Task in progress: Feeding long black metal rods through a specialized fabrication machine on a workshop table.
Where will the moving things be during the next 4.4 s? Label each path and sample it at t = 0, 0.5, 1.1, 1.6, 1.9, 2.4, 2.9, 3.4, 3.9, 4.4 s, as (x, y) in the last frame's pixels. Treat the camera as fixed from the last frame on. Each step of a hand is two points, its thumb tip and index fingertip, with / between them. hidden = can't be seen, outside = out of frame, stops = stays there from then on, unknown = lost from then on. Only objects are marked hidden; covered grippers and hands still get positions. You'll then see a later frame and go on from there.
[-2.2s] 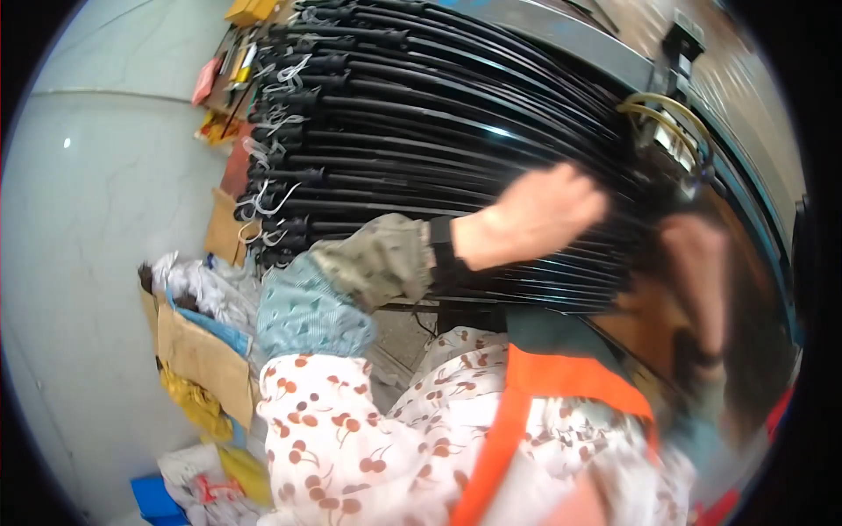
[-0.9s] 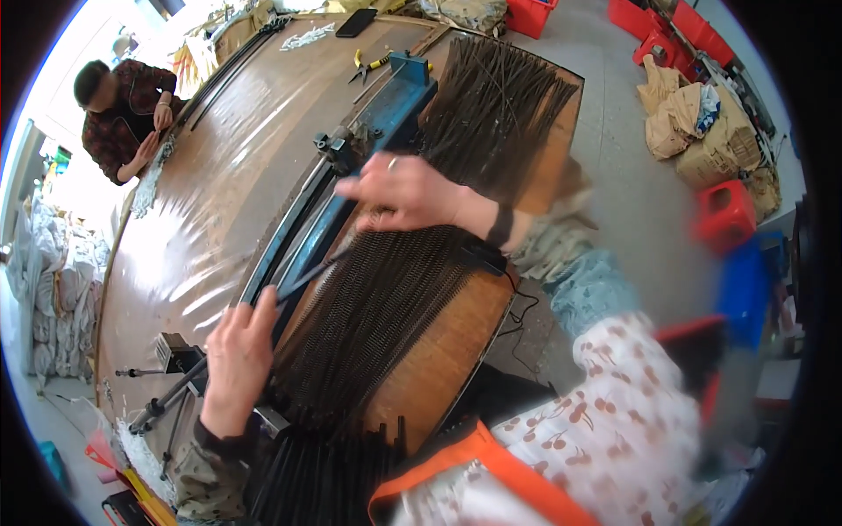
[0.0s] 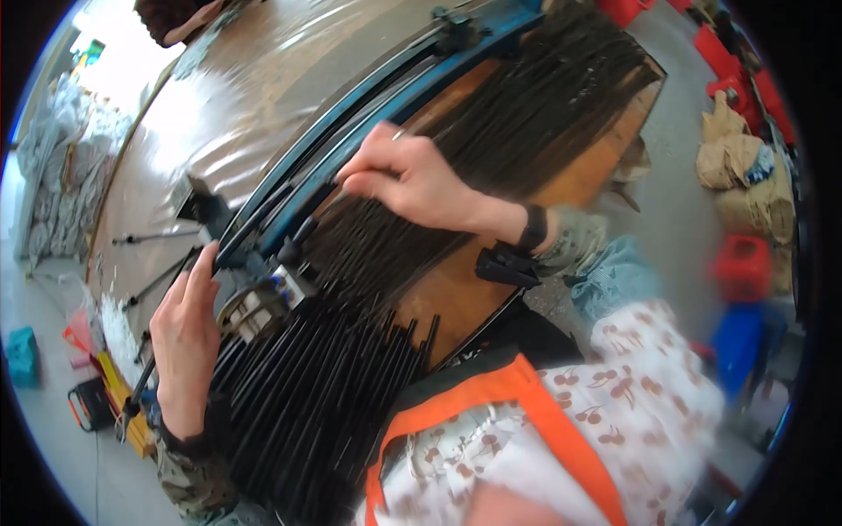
black rod with end fitting: (191, 283) (210, 319) (202, 314) (214, 340) (232, 335) (52, 369) (142, 405) (151, 389) (176, 325) (185, 317)
long thin coil spring: (329, 181) (327, 228) (318, 193) (322, 239) (323, 256) (271, 82) (82, 214) (272, 160) hidden hidden
left hand: (210, 285)/(211, 241) (228, 319)/(232, 290) (206, 318)/(201, 294) (226, 342)/(223, 317) (239, 338)/(237, 311) (70, 393)/(53, 374) (136, 412)/(122, 397) (151, 363)/(145, 347) (218, 256)/(212, 263) (214, 263)/(214, 267)
right hand: (352, 177)/(352, 171) (333, 230)/(334, 218) (340, 208)/(332, 185) (335, 236)/(335, 227) (321, 262)/(302, 239) (299, 152)/(299, 152) (198, 260)/(196, 250) (372, 68)/(362, 74) (419, 47)/(421, 44) (395, 93)/(377, 84)

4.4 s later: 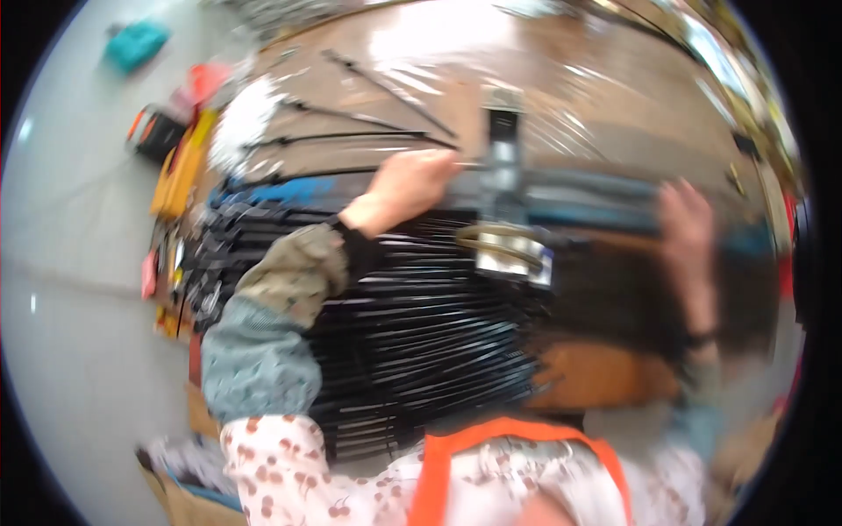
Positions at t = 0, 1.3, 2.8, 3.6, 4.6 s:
black rod with end fitting: (362, 170) (363, 120) stops
black rod with end fitting: hidden hidden (393, 307) (453, 299) (503, 268)
long thin coil spring: hidden hidden (580, 308) (646, 322) (655, 299)
left hand: (453, 168)/(446, 170) (416, 229)/(412, 227) (418, 313)/(452, 297) (455, 308)/(491, 289) (517, 270)/(576, 260)
right hand: (669, 217)/(668, 201) (572, 319)/(569, 310) (537, 311)/(539, 304) (569, 327)/(585, 315) (638, 292)/(626, 283)

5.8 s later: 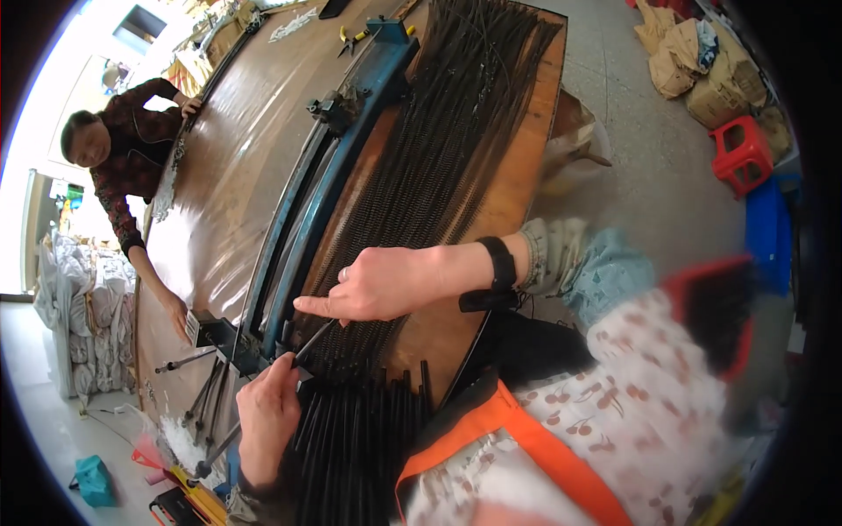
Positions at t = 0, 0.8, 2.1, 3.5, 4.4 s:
black rod with end fitting: (270, 388) (247, 309) (218, 415) (235, 405) (248, 393)
long thin coil spring: (353, 296) (351, 171) (258, 261) hidden hidden
left hand: (294, 370)/(292, 355) (255, 298)/(251, 285) (194, 415)/(188, 407) (235, 369)/(233, 374) (239, 368)/(241, 376)
right hand: (349, 317)/(303, 307) (361, 161)/(336, 131) (292, 250)/(270, 246) (327, 124)/(325, 123) (319, 300)/(291, 298)

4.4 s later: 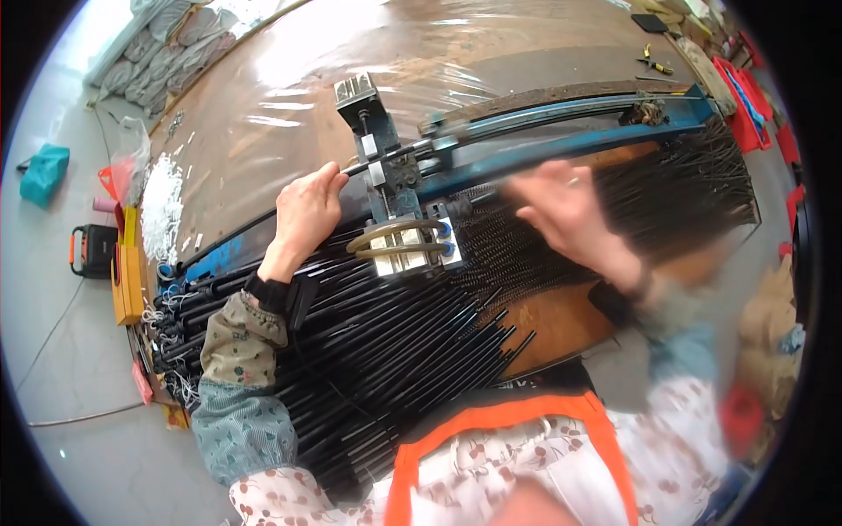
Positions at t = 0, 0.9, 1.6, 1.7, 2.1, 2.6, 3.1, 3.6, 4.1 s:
black rod with end fitting: (292, 204) (262, 87) stops
black rod with end fitting: hidden hidden (384, 369) (378, 378) (368, 375) (388, 301) (454, 140) (489, 128) (485, 150)
long thin coil spring: hidden hidden (521, 248) (518, 240) (539, 286) (557, 276) (626, 171) (669, 173) (642, 186)
left hand: (343, 176)/(331, 184) (349, 304)/(343, 301) (402, 358)/(401, 346) (395, 361)/(397, 343) (384, 371)/(398, 340) (434, 296)/(452, 278) (471, 154)/(505, 134) (507, 145)/(528, 130) (510, 157)/(533, 142)
right hand: (522, 205)/(516, 179) (523, 295)/(514, 282) (493, 281)/(491, 275) (492, 270)/(490, 267) (505, 305)/(481, 288) (520, 286)/(511, 242) (623, 178)/(631, 150) (694, 170)/(701, 167) (635, 182)/(648, 155)

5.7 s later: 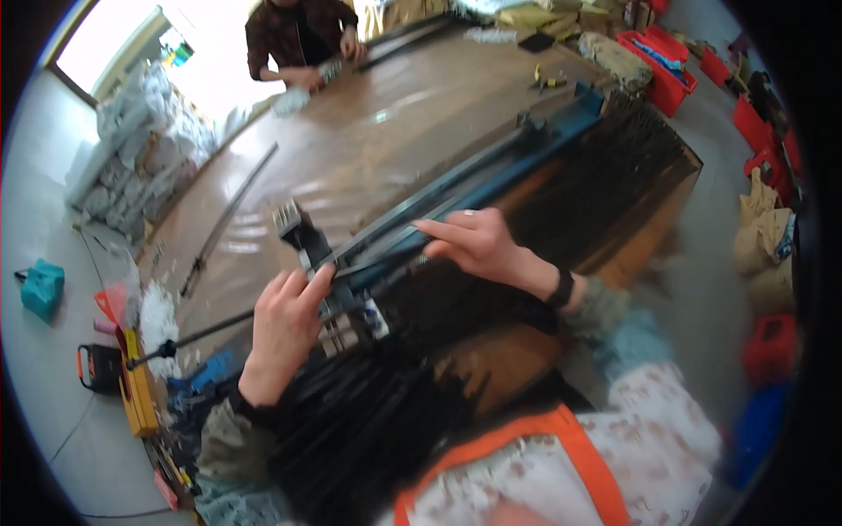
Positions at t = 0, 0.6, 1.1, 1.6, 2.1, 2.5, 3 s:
black rod with end fitting: (270, 308) (161, 365) (181, 382) (226, 338) (228, 339) (248, 323) (263, 313)
long thin coil spring: (441, 243) (321, 189) (208, 255) hidden hidden hidden hidden
left hand: (314, 291)/(326, 268) (167, 357)/(162, 349) (188, 374)/(181, 367) (293, 287)/(284, 292) (300, 284)/(296, 286) (297, 286)/(292, 289) (295, 286)/(288, 294)
right hand: (430, 248)/(420, 217) (305, 262)/(301, 255) (302, 256)/(300, 256) (501, 139)/(498, 137) (500, 145)/(498, 141) (482, 198)/(462, 188) (424, 275)/(409, 264)

